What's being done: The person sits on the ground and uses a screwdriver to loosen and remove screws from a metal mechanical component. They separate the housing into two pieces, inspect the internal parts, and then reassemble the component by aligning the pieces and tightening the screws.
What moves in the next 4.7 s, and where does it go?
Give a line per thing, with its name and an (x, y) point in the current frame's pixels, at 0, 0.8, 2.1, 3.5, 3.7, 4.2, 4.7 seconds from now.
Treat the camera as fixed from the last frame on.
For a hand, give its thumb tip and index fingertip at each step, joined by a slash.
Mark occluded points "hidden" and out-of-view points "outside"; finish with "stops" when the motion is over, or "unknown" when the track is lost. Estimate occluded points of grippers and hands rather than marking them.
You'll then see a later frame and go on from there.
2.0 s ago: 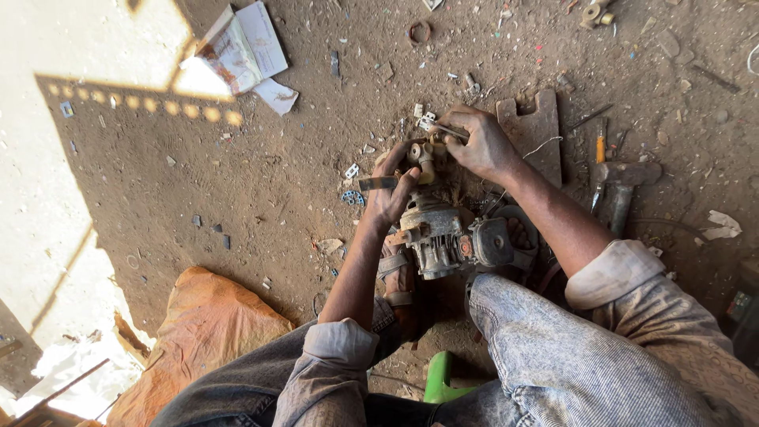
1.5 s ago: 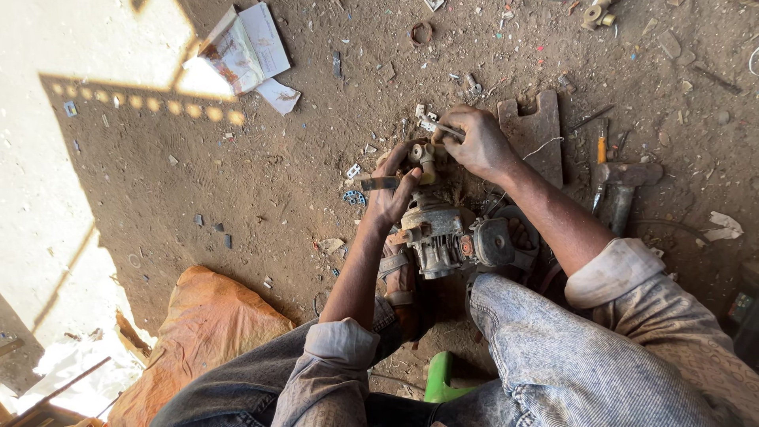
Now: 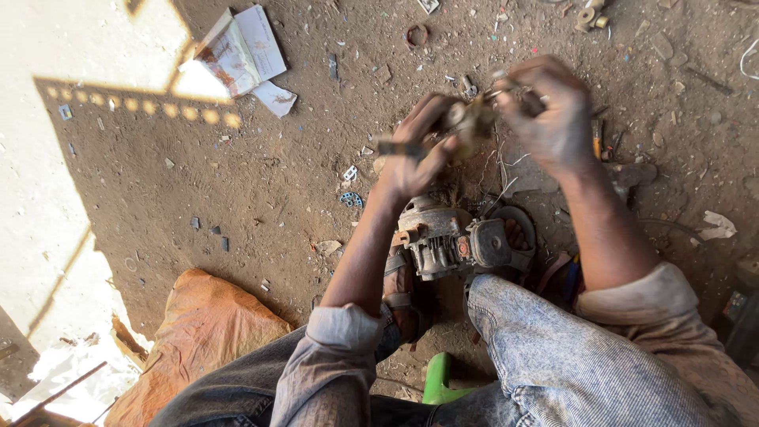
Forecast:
brass pipe fitting with black hose: (457, 130) (493, 119) (568, 14) (605, 5) outside outside outside
steel open-ended wrench: (504, 88) (573, 165) (679, 162) outside outside outside hidden
left hand: (452, 145)/(457, 109) (483, 114)/(502, 116) (440, 66)/(461, 57) (477, 151)/(493, 64) (471, 127)/(485, 60) (373, 73)/(381, 66) (334, 114)/(321, 89)
right hand: (503, 89)/(508, 90) (553, 176)/(555, 163) (624, 208)/(651, 144) (711, 165)/outside (730, 148)/outside outside (604, 98)/(594, 79)

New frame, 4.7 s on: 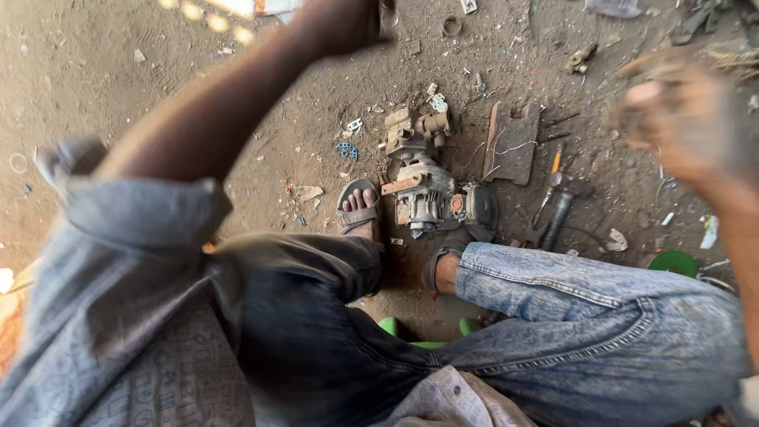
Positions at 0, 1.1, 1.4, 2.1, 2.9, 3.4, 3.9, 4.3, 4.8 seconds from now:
metal pump head housing: (434, 125) (430, 118) (555, 55) (593, 101) (563, 42) (607, 154) (637, 151) (648, 196) (558, 164)
steel open-ended wrench: hidden hidden hidden hidden hidden hidden (675, 196) (664, 195) (621, 148)
left hand: (391, 49)/(382, 23) (412, 164)/(404, 103) (415, 163)/(408, 104) (397, 139)/(400, 89) (459, 164)/(449, 125) (576, 172)/(557, 158) (568, 162)/(576, 96) (545, 198)/(580, 130) (533, 108)/(527, 140)
right hand: (637, 95)/(627, 84) (444, 131)/(448, 120) (559, 78)/(567, 65) (610, 125)/(604, 71) (547, 64)/outside (559, 165)/(667, 95) (608, 198)/(659, 111) (593, 200)/(618, 133) (583, 186)/(590, 126)

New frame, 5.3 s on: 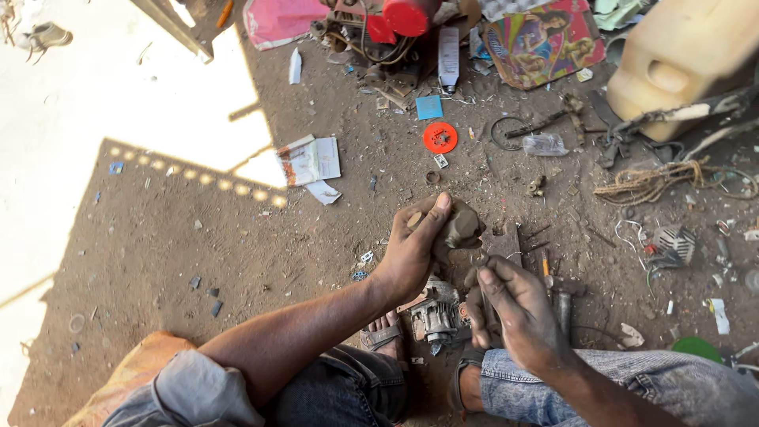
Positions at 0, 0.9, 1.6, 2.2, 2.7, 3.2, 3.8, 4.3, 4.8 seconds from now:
metal pump head housing: (455, 227) (471, 246) (478, 253) (474, 250) (475, 243) (438, 229) (461, 243) (456, 268) (454, 240)
steel open-ended wrench: (486, 302) (485, 293) hidden hidden hidden (466, 259) (478, 275) (483, 275) (487, 275)
left hand: (444, 200)/(464, 221) (466, 232)/(484, 230) (477, 249)/(492, 238) (472, 243)/(485, 239) (460, 220)/(476, 228) (412, 191)/(449, 216) (455, 229)/(471, 226) (450, 236)/(467, 250) (438, 219)/(460, 227)
right hand: (486, 275)/(470, 288) (494, 267)/(473, 279) (493, 265)/(471, 279) (483, 264)/(466, 287) (487, 256)/(470, 280) (480, 275)/(459, 292) (484, 263)/(462, 281) (482, 286)/(492, 312) (497, 269)/(483, 298)

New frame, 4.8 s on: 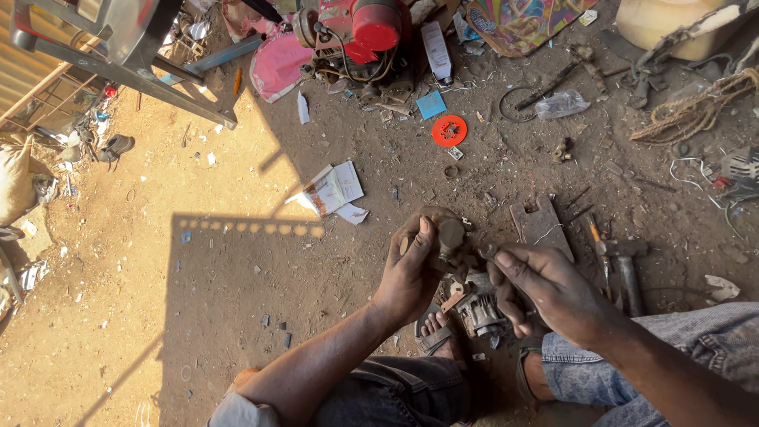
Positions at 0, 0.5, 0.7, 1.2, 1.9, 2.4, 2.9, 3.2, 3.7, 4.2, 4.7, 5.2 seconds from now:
metal pump head housing: (449, 241) (456, 244) (457, 243) (465, 253) (461, 257) (462, 271) (458, 250) (461, 249) (463, 251) (466, 258) (471, 273) (471, 274)
steel open-ended wrench: (498, 267) (504, 294) (504, 293) (495, 307) (498, 308) (490, 284) (505, 252) (498, 256) (492, 260) (539, 256) (502, 300) (504, 306)
left hand: (426, 223)/(456, 225) (435, 232)/(463, 225) (426, 235)/(464, 225) (431, 245)/(471, 232) (422, 221)/(469, 231) (427, 224)/(470, 247) (434, 222)/(470, 239) (440, 223)/(471, 233) (443, 224)/(473, 234) (435, 219)/(482, 253) (443, 226)/(484, 261) (441, 227)/(484, 262)
right hand: (506, 259)/(499, 292) (500, 258)/(488, 287) (500, 260)/(486, 290) (496, 266)/(474, 289) (494, 274)/(471, 294) (496, 289)/(509, 317) (521, 264)/(508, 246) (513, 277)/(498, 247) (510, 278)/(501, 254) (529, 264)/(532, 250) (522, 291)/(488, 272) (524, 294)/(492, 274)

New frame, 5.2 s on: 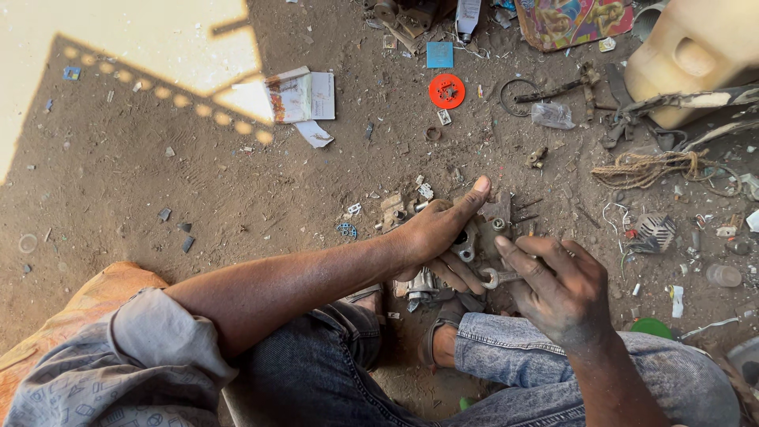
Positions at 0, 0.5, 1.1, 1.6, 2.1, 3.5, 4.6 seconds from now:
metal pump head housing: (480, 238) (481, 240) (480, 235) (481, 236) (480, 236) (476, 216) (486, 201)
steel open-ended wrench: (499, 278) (494, 272) (491, 279) (492, 276) (493, 279) (516, 234) (517, 221)
left hand: (480, 181)/(487, 229) (469, 173)/(485, 239) (461, 168)/(476, 208) (466, 169)/(486, 224) (469, 170)/(485, 237) (474, 176)/(488, 215) (485, 203)/(490, 186)
right hand: (518, 271)/(504, 245) (506, 274)/(504, 249) (500, 274)/(500, 248) (509, 268)/(503, 248) (508, 270)/(500, 247) (516, 257)/(517, 230) (522, 252)/(520, 222)

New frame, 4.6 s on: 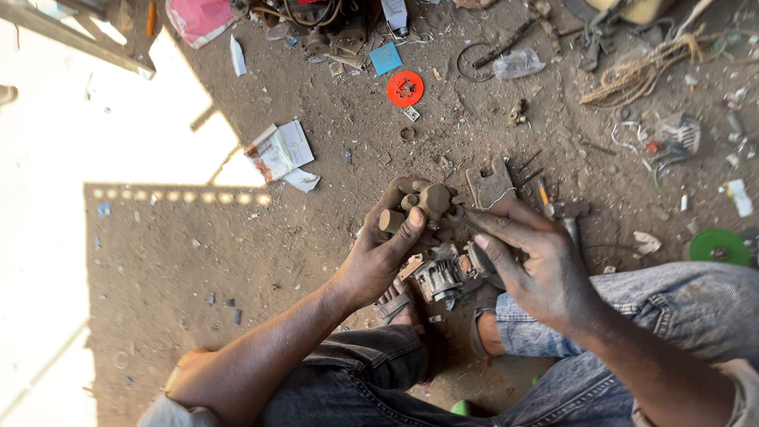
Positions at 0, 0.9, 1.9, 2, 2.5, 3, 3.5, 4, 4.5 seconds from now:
metal pump head housing: (425, 206) (423, 210) (433, 231) (435, 230) (426, 236) (424, 270) (426, 293) (421, 318) (421, 327)
steel open-ended wrench: (465, 213) (463, 227) (470, 237) (470, 235) (489, 211) (459, 257) (455, 275) (452, 304) (450, 320)
left hand: (417, 213)/(431, 188) (389, 202)/(425, 189) (396, 201)/(444, 216) (395, 201)/(443, 217) (448, 260)/(438, 214) (405, 229)/(437, 245) (424, 227)/(427, 266) (442, 254)/(408, 302) (452, 276)/(414, 315)
right hand: (481, 241)/(468, 213) (473, 252)/(464, 224) (495, 249)/(479, 235) (497, 243)/(485, 232) (506, 220)/(494, 207) (477, 270)/(472, 255) (467, 289)/(468, 291) (463, 310)/(466, 314) (461, 328)/(468, 332)

